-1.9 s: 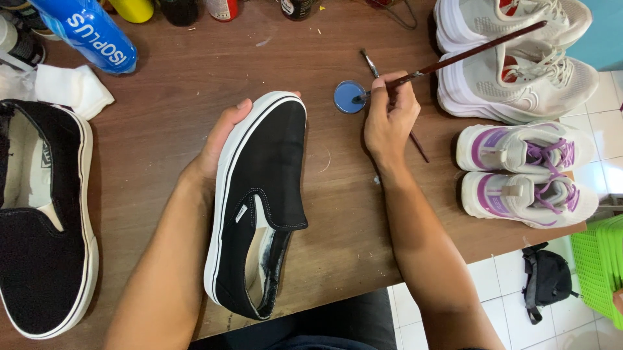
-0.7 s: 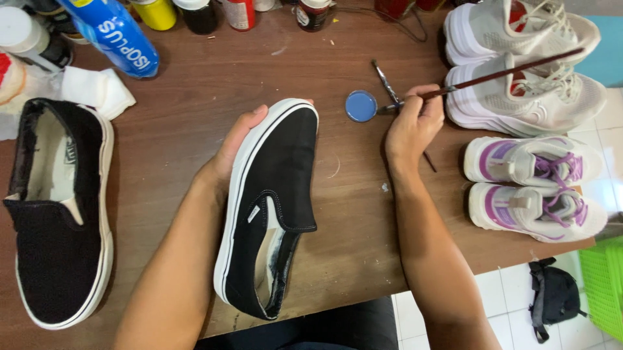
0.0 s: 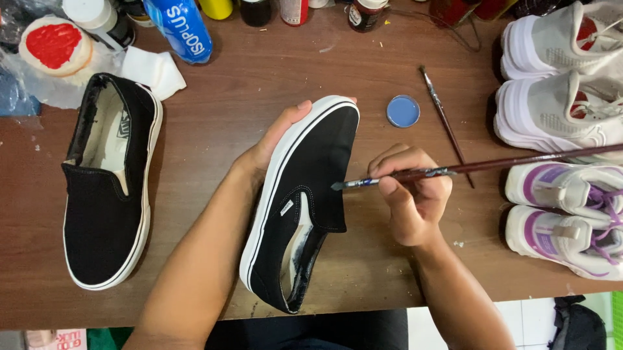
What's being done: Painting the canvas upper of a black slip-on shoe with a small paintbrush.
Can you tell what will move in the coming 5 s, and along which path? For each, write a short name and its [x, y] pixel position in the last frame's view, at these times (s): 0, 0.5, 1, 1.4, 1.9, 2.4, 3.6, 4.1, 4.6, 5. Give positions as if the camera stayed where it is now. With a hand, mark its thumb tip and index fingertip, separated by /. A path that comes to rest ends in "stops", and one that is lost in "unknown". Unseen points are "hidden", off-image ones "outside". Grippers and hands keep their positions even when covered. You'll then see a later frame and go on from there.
black slip-on shoe: [302, 197] [283, 182] [286, 184] [292, 169] stops
long maroon paintbrush: [479, 166] [467, 164] [470, 150] [476, 150] [469, 157] [461, 168] [466, 162] [472, 157] [468, 164] [463, 166]
left hand: [315, 86]/[344, 132] [278, 81]/[328, 77] [275, 122]/[297, 138] [283, 114]/[320, 96] stops
right hand: [381, 178]/[376, 175] [371, 174]/[364, 170] [388, 164]/[376, 159] [394, 163]/[384, 156] [371, 167]/[366, 161] [366, 170]/[362, 164] [363, 176]/[360, 175] [368, 180]/[363, 179] [367, 175]/[361, 175] [362, 180]/[357, 179]

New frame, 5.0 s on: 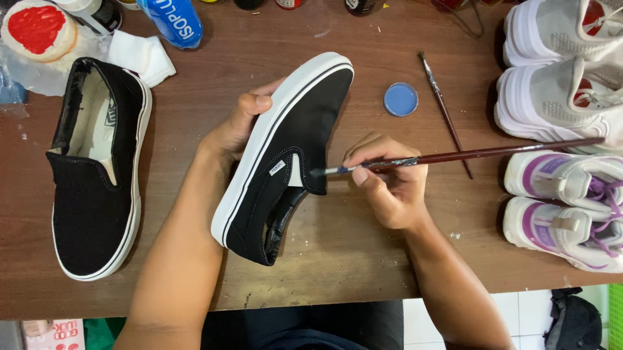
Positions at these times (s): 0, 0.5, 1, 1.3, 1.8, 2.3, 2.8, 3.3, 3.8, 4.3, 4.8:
long maroon paintbrush: [458, 156] [469, 157] [460, 173] [460, 170] [465, 155] [468, 159] [471, 151] [470, 156] [465, 163] [468, 166] [472, 165]
left hand: [274, 97]/[316, 81] [278, 99]/[317, 78] [277, 102]/[315, 80] [278, 101]/[316, 80] [275, 103]/[314, 83] [278, 101]/[317, 81] [276, 102]/[316, 82] [277, 102]/[316, 80] [278, 104]/[315, 80] [277, 104]/[313, 78] [280, 110]/[315, 80]
right hand: [354, 170]/[349, 169] [354, 175]/[349, 177] [354, 166]/[350, 161] [356, 163]/[349, 158] [346, 177]/[342, 177] [355, 173]/[349, 173] [358, 177]/[351, 182] [353, 181]/[348, 185] [351, 174]/[346, 175] [352, 175]/[346, 177] [350, 182]/[346, 189]

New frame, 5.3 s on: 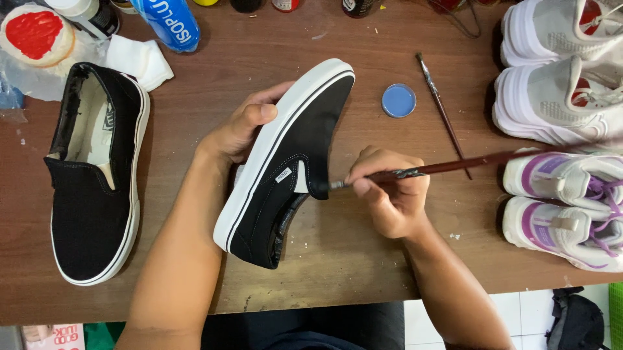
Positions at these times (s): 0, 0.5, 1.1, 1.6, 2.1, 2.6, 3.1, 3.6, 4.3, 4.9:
long maroon paintbrush: [470, 162] [469, 162] [460, 166] [462, 163] [466, 158] [470, 149] [469, 141] [489, 162] [520, 93] [508, 79]
right hand: [353, 180]/[347, 184] [355, 169]/[348, 171] [352, 160]/[344, 164] [353, 161]/[344, 163] [361, 156]/[350, 157] [362, 157]/[353, 161] [358, 158]/[351, 167] [475, 153]/[439, 151] [443, 85]/[430, 94] [438, 83]/[424, 92]

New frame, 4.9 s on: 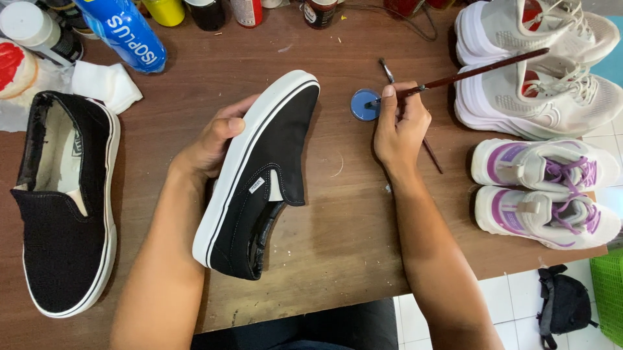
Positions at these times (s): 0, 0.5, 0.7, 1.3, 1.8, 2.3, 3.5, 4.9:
long maroon paintbrush: [458, 78] [475, 72] [478, 72] [415, 161] [418, 161] [419, 152] [420, 159] [424, 150]
right hand: [396, 86]/[385, 95] [408, 87]/[396, 97] [412, 88]/[400, 97] [318, 162]/[315, 158] [321, 166]/[316, 163] [316, 171]/[312, 171] [322, 160]/[317, 159] [329, 160]/[323, 162]

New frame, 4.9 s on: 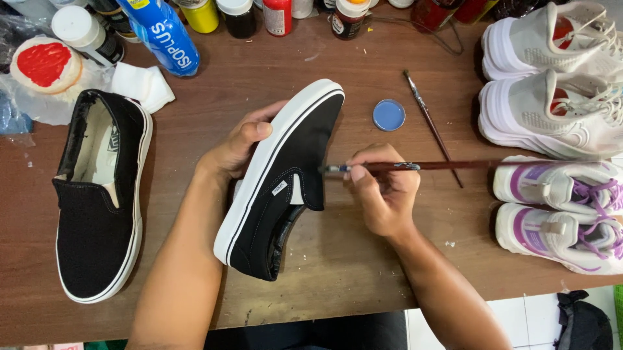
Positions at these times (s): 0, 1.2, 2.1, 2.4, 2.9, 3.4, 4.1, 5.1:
long maroon paintbrush: [450, 164] [446, 166] [446, 150] [448, 156] [447, 160] [440, 172] [442, 163] [444, 156]
right hand: [354, 168]/[347, 170] [348, 159]/[341, 157] [349, 166]/[344, 169] [350, 169]/[345, 170] [344, 171]/[340, 173] [344, 165]/[338, 161] [346, 172]/[339, 172] [343, 177]/[338, 180]

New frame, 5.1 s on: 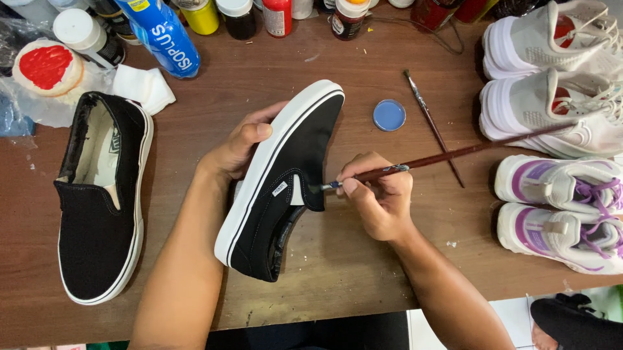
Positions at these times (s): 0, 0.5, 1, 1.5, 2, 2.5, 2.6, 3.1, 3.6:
right hand: [342, 178]/[338, 181] [340, 178]/[334, 179] [344, 181]/[338, 184] [347, 185]/[340, 188] [347, 188]/[340, 190] [355, 162]/[350, 163] [352, 161]/[348, 162] [348, 159]/[341, 156] [347, 161]/[342, 157]

